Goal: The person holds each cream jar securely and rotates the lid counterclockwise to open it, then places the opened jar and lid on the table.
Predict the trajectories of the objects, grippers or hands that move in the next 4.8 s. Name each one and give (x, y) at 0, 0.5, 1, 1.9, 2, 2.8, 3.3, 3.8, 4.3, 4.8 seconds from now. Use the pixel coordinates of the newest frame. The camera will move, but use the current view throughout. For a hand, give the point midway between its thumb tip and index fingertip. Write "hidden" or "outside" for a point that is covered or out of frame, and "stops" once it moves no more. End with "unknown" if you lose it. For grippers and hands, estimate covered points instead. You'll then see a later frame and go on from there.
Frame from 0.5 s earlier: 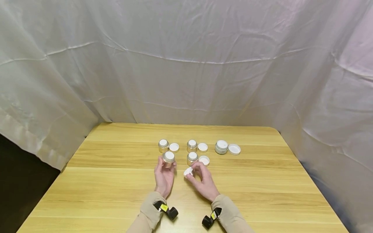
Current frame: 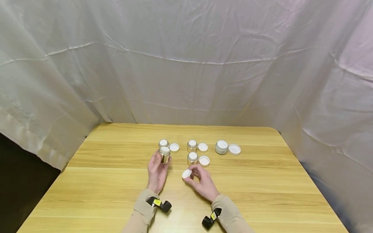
round white jar lid: (186, 173) (181, 174) (175, 167) (172, 159) stops
right hand: (187, 175) (181, 173) (176, 164) (173, 156) (173, 156) (177, 167) (180, 169) stops

